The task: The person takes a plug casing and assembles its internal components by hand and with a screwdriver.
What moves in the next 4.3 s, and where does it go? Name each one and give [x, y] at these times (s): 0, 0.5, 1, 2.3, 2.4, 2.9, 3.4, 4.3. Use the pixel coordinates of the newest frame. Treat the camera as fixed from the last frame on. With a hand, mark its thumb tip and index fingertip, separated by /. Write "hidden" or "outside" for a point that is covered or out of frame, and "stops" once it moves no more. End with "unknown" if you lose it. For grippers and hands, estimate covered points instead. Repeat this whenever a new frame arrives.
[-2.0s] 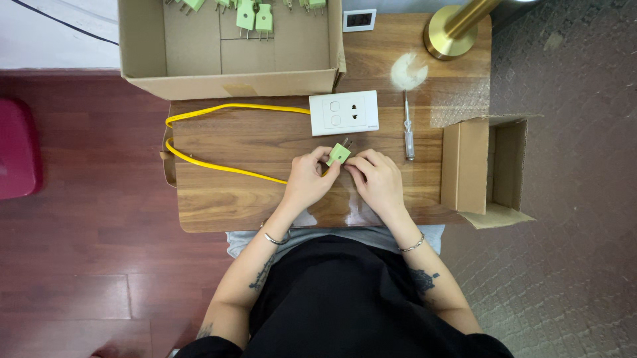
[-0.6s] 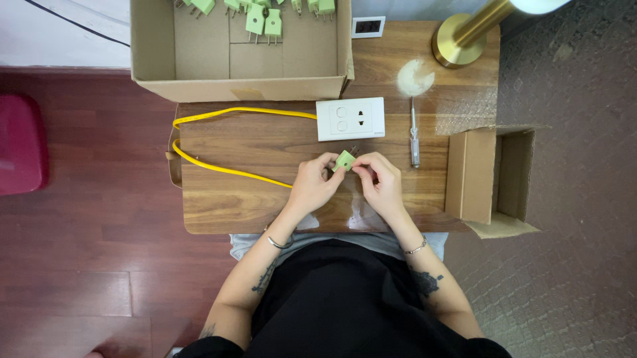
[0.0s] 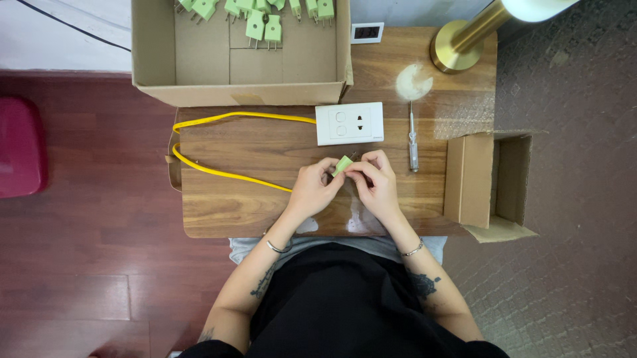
clear-handled tester screwdriver: [412, 139] [412, 139] [412, 139] [414, 139] [412, 138] [417, 168] [375, 187] [367, 186]
right hand: [348, 169]/[347, 172] [348, 169]/[351, 167] [348, 169]/[351, 167] [410, 156]/[420, 147] [410, 154]/[424, 149] [417, 178]/[425, 174] [387, 201]/[383, 194] [378, 202]/[377, 193]

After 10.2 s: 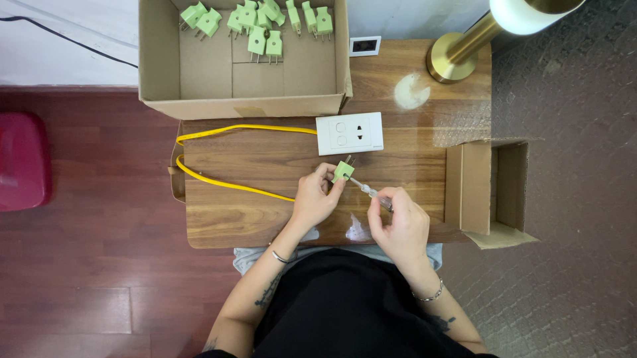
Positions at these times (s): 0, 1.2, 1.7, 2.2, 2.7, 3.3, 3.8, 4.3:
clear-handled tester screwdriver: [367, 190] [363, 191] [366, 191] [363, 189] [364, 190] [371, 192] [417, 158] [412, 151]
right hand: [375, 201]/[379, 198] [368, 200]/[379, 203] [373, 204]/[376, 196] [368, 199]/[377, 196] [368, 193]/[382, 198] [374, 195]/[385, 200] [417, 168]/[426, 172] [408, 162]/[416, 164]

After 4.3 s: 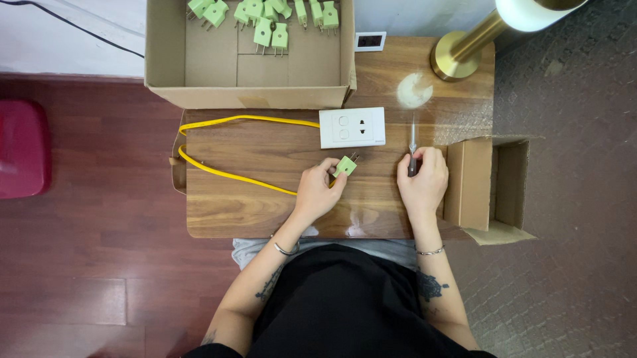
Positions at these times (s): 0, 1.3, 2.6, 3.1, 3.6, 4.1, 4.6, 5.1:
light green two-pin plug: [345, 166] [359, 157] [370, 123] stops
yellow power cable: [210, 170] [213, 160] [212, 135] stops
left hand: [344, 177]/[342, 169] [359, 165]/[360, 151] [346, 140]/[336, 116] [346, 140]/[342, 116] [345, 139]/[344, 119] [345, 139]/[342, 119] [342, 128]/[339, 121] [338, 129]/[339, 122]
right hand: [409, 158]/[417, 159] [363, 153]/[361, 149] [358, 127]/[366, 114] stops

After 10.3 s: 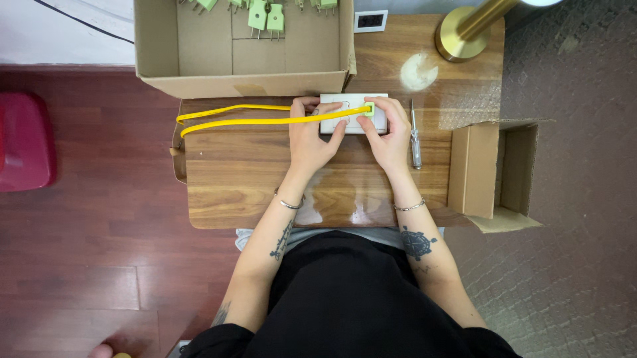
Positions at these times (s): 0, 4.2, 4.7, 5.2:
left hand: [344, 122]/[341, 104] [355, 130]/[344, 102] stops

